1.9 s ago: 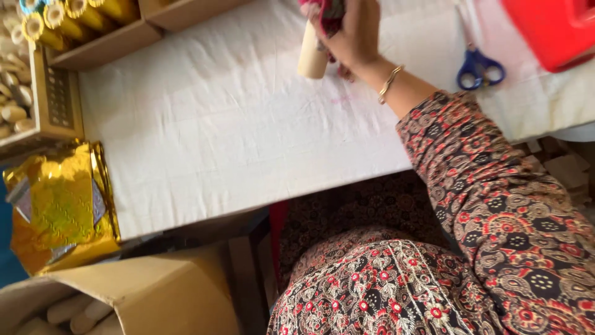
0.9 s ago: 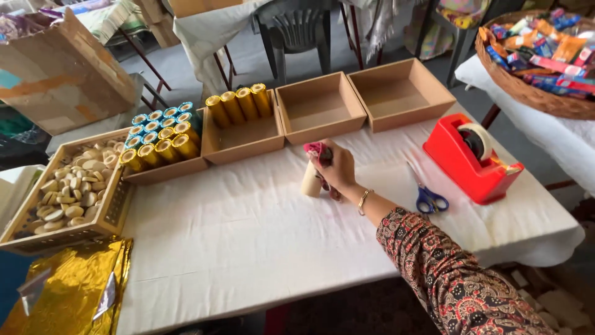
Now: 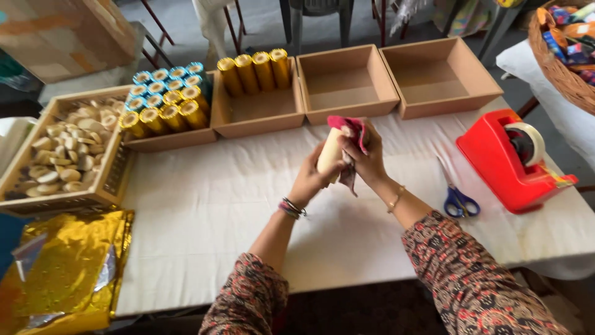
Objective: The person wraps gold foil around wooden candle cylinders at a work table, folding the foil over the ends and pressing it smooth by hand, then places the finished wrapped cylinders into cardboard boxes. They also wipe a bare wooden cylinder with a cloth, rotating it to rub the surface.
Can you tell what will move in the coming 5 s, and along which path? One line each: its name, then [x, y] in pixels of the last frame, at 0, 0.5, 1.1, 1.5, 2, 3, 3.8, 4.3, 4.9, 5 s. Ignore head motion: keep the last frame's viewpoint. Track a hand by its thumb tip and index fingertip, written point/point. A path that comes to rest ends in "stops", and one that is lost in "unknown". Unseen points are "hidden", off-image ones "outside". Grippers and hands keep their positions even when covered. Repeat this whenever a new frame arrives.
bare wooden cylinder: [331, 152] [314, 149] [304, 145] [318, 155] [310, 152] [299, 151] [303, 158] [307, 163] [306, 162] [306, 158]
pink patterned cloth: [350, 140] [336, 145] [330, 149] [342, 162] [336, 158] [333, 161] [333, 144] [328, 170] stops
left hand: [342, 163]/[334, 141] [300, 144]/[310, 144] [286, 136]/[293, 139] [318, 154]/[310, 147] [296, 143]/[299, 148] [276, 135]/[287, 145] [284, 140]/[292, 152] [285, 142]/[293, 152] [284, 141]/[294, 152] [283, 139]/[292, 147]
right hand: [340, 136]/[344, 124] [324, 149]/[331, 126] [319, 155]/[329, 138] [333, 138]/[330, 130] [321, 153]/[325, 138] [324, 157]/[317, 138] [330, 155]/[336, 120] [318, 169]/[313, 154] [325, 167]/[311, 152] [323, 162]/[313, 150]

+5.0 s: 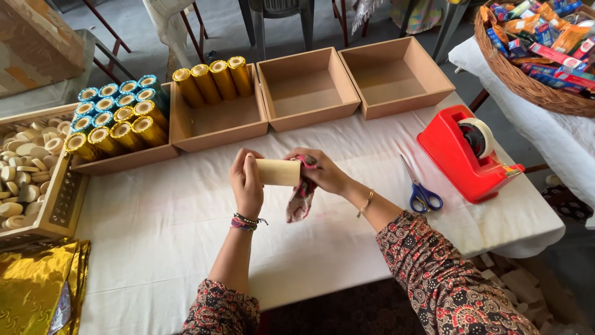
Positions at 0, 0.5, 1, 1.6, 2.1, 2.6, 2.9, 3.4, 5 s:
pink patterned cloth: [303, 186] [303, 186] [300, 187] [301, 190] [304, 188] [299, 180] [303, 187] [302, 186] [300, 167]
left hand: [250, 154]/[261, 162] [252, 152]/[260, 160] [253, 153]/[262, 161] [252, 152]/[265, 161] [254, 154]/[264, 159] [254, 158]/[264, 162] [249, 154]/[260, 160] [253, 153]/[263, 158] [301, 195]/[318, 185]

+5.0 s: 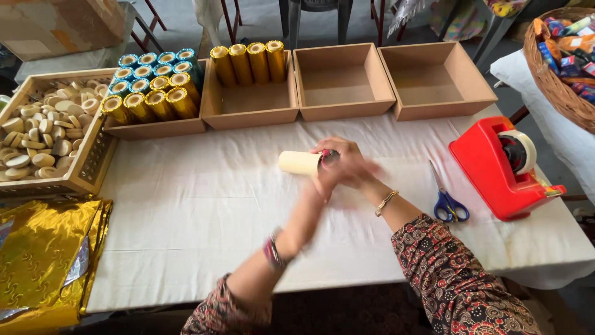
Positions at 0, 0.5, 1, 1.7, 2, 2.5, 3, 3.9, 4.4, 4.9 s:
bare wooden cylinder: [300, 163] [303, 163] [305, 151] [303, 165] [299, 167] [303, 164] stops
pink patterned cloth: [328, 158] [328, 174] [333, 165] [326, 184] [322, 169] [325, 167] [329, 170] [324, 174] [328, 175] [327, 183]
left hand: [330, 184]/[347, 177] outside [280, 138]/[283, 136] [280, 141]/[290, 149] [286, 139]/[296, 159] [286, 140]/[296, 157] [288, 139]/[292, 150] [276, 136]/[289, 151] [286, 141]/[295, 154] [285, 139]/[294, 151]
right hand: [325, 160]/[316, 160] [324, 161]/[315, 151] [330, 154]/[324, 143] [321, 169]/[310, 159] [318, 176]/[308, 160] [319, 176]/[314, 152] [328, 167]/[315, 149] [321, 177]/[313, 155] [326, 166]/[317, 151] [326, 172]/[312, 160]

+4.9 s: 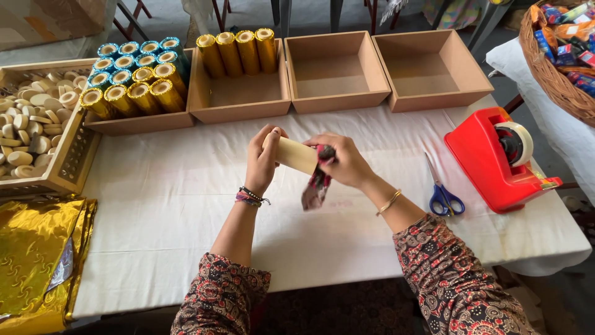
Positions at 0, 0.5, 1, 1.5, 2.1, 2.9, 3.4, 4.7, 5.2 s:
bare wooden cylinder: [295, 155] [296, 156] [295, 158] [300, 154] [300, 154] [303, 155] [306, 161] [293, 159] [300, 157]
left hand: [276, 130]/[286, 142] [278, 131]/[285, 143] [278, 136]/[281, 140] [279, 130]/[285, 137] [278, 132]/[288, 141] [283, 133]/[287, 141] [298, 138]/[291, 146] [269, 132]/[287, 148] [281, 138]/[289, 156]

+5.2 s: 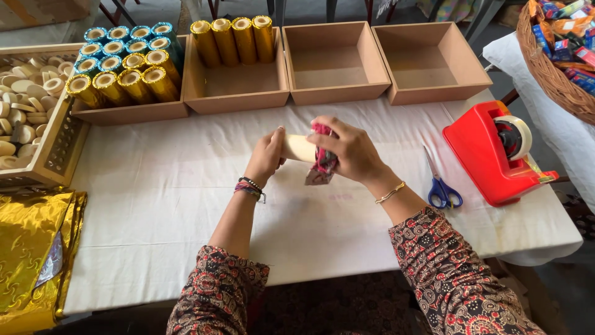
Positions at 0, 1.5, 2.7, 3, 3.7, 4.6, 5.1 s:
bare wooden cylinder: [300, 148] [303, 131] [320, 154] [283, 128] [300, 147] [274, 140] [301, 143]
pink patterned cloth: [323, 156] [323, 141] [342, 131] [298, 158] [321, 145] [301, 164] [336, 142]
left hand: [281, 128]/[288, 147] [297, 131]/[302, 120] [320, 140]/[325, 136] [275, 121]/[274, 107] [298, 132]/[298, 125] [251, 124]/[256, 122] [300, 131]/[294, 131]
right hand: [315, 156]/[310, 135] [312, 151]/[312, 128] [333, 118]/[333, 102] [288, 166]/[295, 135] [312, 146]/[312, 116] [288, 163]/[288, 133] [325, 130]/[321, 122]

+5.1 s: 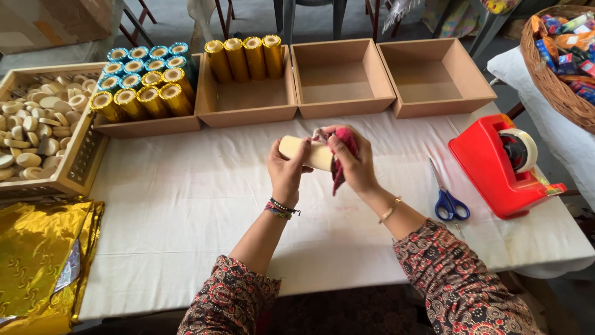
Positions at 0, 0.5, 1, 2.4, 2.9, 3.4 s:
bare wooden cylinder: [307, 153] [302, 149] [296, 153] [308, 133] [332, 154] [329, 156]
pink patterned cloth: [341, 152] [316, 165] [322, 160] [332, 149] [349, 137] [358, 149]
left hand: [306, 141]/[300, 141] [294, 135]/[298, 139] [273, 133]/[287, 137] [310, 145]/[308, 131] [344, 174]/[331, 143] [340, 176]/[338, 142]
right hand: [330, 140]/[327, 132] [305, 170]/[309, 141] [304, 182]/[311, 143] [314, 149]/[314, 133] [328, 136]/[341, 135] [335, 150]/[345, 147]

